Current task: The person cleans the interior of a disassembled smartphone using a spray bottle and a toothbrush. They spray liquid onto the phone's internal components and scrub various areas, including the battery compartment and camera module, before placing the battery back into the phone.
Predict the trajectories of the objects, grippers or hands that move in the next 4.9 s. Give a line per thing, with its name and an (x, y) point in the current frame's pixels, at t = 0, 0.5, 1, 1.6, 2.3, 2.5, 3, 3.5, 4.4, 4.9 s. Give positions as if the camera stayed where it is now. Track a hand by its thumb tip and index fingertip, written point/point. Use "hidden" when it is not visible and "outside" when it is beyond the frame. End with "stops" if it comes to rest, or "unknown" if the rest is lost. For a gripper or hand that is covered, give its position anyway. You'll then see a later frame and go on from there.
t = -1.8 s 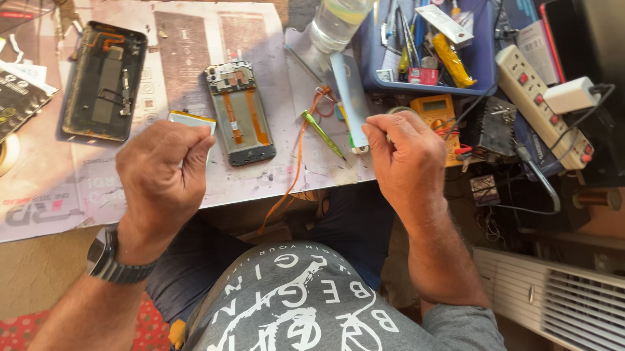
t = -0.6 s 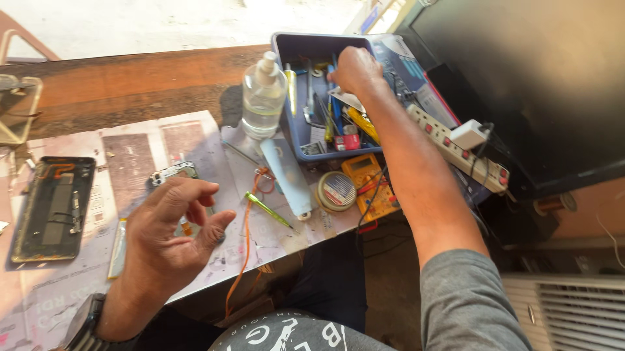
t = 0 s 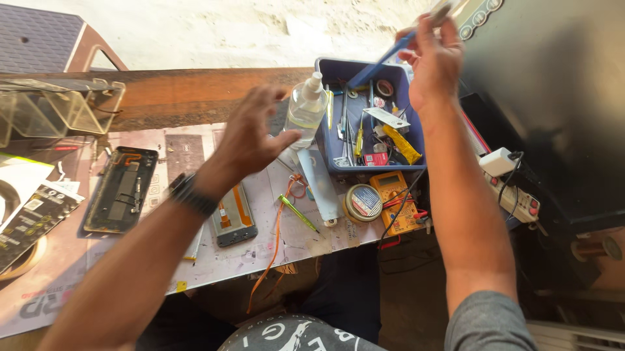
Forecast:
blue toothbrush: (398, 48) (362, 175) (304, 201) (261, 142) (246, 139) (247, 143) (264, 192) (276, 198) (262, 204) (234, 216)
clear spray bottle: (306, 112) (286, 94) (246, 109) (242, 107) (236, 104) (236, 111) (231, 133) stops
opened phone with orange flex cables: (232, 210) (232, 210) (232, 210) (232, 210) (232, 210) (232, 210) (232, 210) (232, 210) (216, 223) (218, 229)
left hand: (300, 138)/(285, 97) (299, 111)/(285, 65) (257, 127)/(242, 84) (238, 65)/(254, 74) (234, 65)/(245, 71) (233, 65)/(245, 64) (223, 252)/(208, 230) (241, 265)/(228, 243) (183, 203)/(227, 188) (183, 205)/(223, 193)
right hand: (425, 13)/(421, 14) (369, 157)/(356, 140) (306, 186)/(297, 161) (260, 123)/(266, 92) (246, 120)/(253, 89) (245, 121)/(253, 89) (251, 205)/(262, 161) (254, 206)/(269, 164) (257, 215)/(253, 183) (244, 231)/(223, 204)

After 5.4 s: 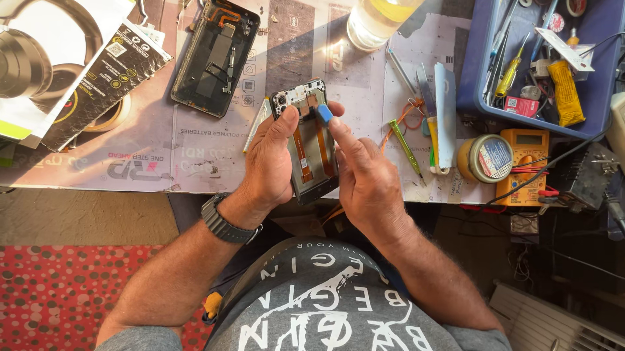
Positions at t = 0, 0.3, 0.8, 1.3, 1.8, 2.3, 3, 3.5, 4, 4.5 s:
blue toothbrush: (334, 129) (327, 147) (342, 149) (338, 150) (410, 146) (395, 107) stops
clear spray bottle: (381, 18) (381, 18) (381, 18) (381, 18) (381, 18) (381, 18) (389, 158) (400, 132) (387, 138) (387, 137)
opened phone with orange flex cables: (309, 141) (310, 145) (312, 150) (312, 148) (299, 133) (302, 111) (294, 107) stops
left hand: (284, 107)/(328, 106) (263, 101)/(329, 109) (270, 106)/(336, 117) (274, 104)/(336, 117) (254, 77)/(316, 89) (270, 50)/(315, 33) (260, 54)/(317, 34) (262, 47)/(315, 28) (261, 44)/(312, 25) (259, 44)/(311, 23)
right hand: (338, 157)/(333, 123) (337, 161)/(332, 127) (337, 166)/(332, 133) (343, 166)/(336, 132) (387, 123)/(399, 86) unknown

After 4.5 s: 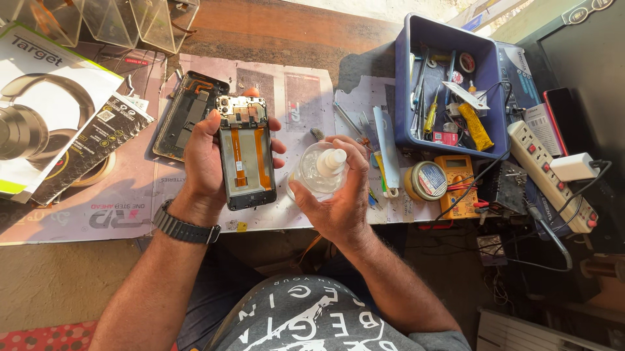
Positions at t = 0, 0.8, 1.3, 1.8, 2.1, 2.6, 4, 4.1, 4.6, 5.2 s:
clear spray bottle: (320, 170) (342, 226) (330, 227) (322, 203) (309, 199) (299, 200) (286, 194) (286, 195) (299, 194) (364, 55)
opened phone with orange flex cables: (246, 152) (255, 157) (252, 157) (258, 160) (262, 162) (261, 164) (260, 170) (262, 170) (261, 170) (261, 165)
left hand: (212, 109)/(255, 91) (225, 114)/(270, 99) (226, 113)/(272, 101) (235, 116)/(280, 104) (240, 118)/(283, 108) (240, 119)/(284, 110) (243, 126)/(285, 120) (242, 124)/(286, 119) (243, 125)/(287, 120) (243, 121)/(285, 114)
right hand: (293, 182)/(336, 142) (383, 208)/(348, 127) (342, 234)/(339, 144) (308, 209)/(321, 148) (301, 205)/(313, 145) (295, 203)/(303, 145) (282, 195)/(288, 136) (285, 194)/(291, 135) (292, 190)/(306, 137) (349, 30)/outside

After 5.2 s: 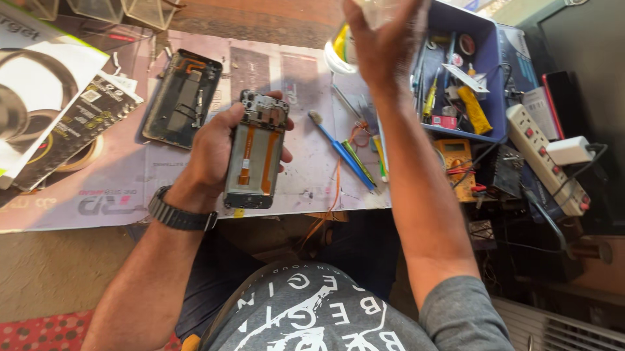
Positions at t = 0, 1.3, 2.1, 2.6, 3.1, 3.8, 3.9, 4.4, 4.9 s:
blue toothbrush: (343, 151) (298, 145) (314, 153) (317, 166) (317, 161) (337, 167) (330, 173) (317, 167) (314, 163)
clear spray bottle: (361, 31) (326, 74) stops
opened phone with orange flex cables: (257, 149) (256, 157) (262, 172) (264, 176) (266, 180) (269, 186) (273, 186) (277, 181) (277, 182)
left hand: (237, 103)/(280, 96) (225, 115)/(266, 95) (233, 132)/(277, 112) (243, 134)/(285, 120) (247, 135)/(286, 125) (249, 139)/(290, 143) (252, 139)/(291, 149) (277, 153)/(293, 150) (299, 166)/(293, 156)
right hand: (344, 5)/outside (306, 157)/(302, 140) (315, 171)/(313, 156) (324, 174)/(324, 159) (317, 175)/(315, 163) (333, 181)/(335, 163) (322, 183)/(324, 163) (300, 179)/(305, 168) (301, 181)/(303, 173)

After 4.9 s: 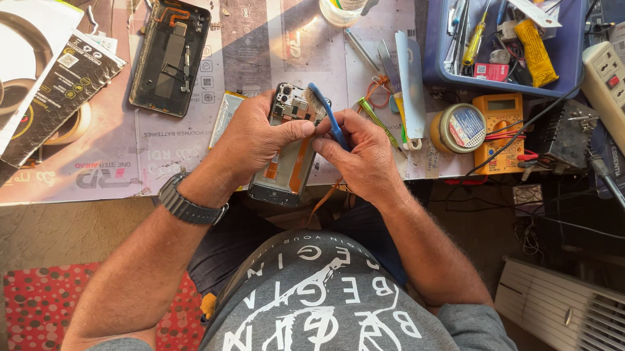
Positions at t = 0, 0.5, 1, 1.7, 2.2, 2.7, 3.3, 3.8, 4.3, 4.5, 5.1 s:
blue toothbrush: (334, 123) (355, 140) (345, 136) (349, 136) (356, 130) (324, 135) (359, 127) (355, 131) (351, 126) (346, 119) (346, 119)
opened phone with orange flex cables: (288, 145) (293, 142) (290, 142) (294, 138) (296, 143) (300, 145) (301, 142) (305, 136) (304, 136) (301, 130) (309, 130)
left hand: (313, 127)/(308, 115) (313, 128)/(311, 110) (311, 129)/(310, 108) (316, 130)/(314, 110) (304, 143)/(313, 109) (304, 122)/(319, 102) (301, 117)/(316, 94) (302, 112)/(318, 84) (303, 115)/(322, 90) (301, 109)/(324, 87) (300, 106)/(315, 74)
right hand: (317, 144)/(320, 134) (364, 154)/(359, 130) (355, 147)/(350, 122) (360, 150)/(356, 126) (351, 146)/(353, 119) (317, 138)/(312, 120) (361, 139)/(358, 119) (358, 143)/(353, 121) (355, 141)/(350, 120) (356, 137)/(353, 115) (354, 134)/(348, 110)

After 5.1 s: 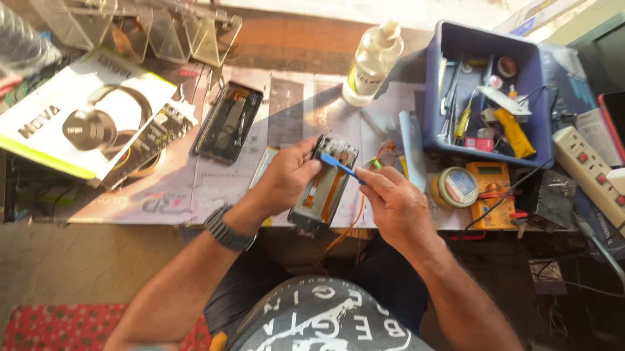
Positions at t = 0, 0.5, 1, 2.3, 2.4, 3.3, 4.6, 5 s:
blue toothbrush: (354, 175) (347, 171) (385, 160) (405, 62) (402, 64) (393, 121) (334, 150) (330, 152)
clear spray bottle: (372, 64) (372, 64) (372, 64) (392, 44) (396, 44) (367, 87) stops
opened phone with orange flex cables: (323, 186) (323, 183) (311, 182) (311, 175) (311, 175) (311, 175) (314, 176) (300, 188)
left hand: (319, 164)/(332, 142) (319, 164)/(333, 148) (313, 161)/(324, 143) (401, 4)/(400, 3) (398, 1)/(407, 4) (339, 122)/(323, 96) (321, 215)/(298, 175) (291, 232)/(294, 205)
right hand: (361, 187)/(357, 168) (358, 188)/(355, 170) (393, 173)/(396, 157) (397, 70)/(410, 42) (396, 73)/(408, 43) (386, 141)/(391, 115) (327, 176)/(341, 167) (318, 180)/(334, 166)

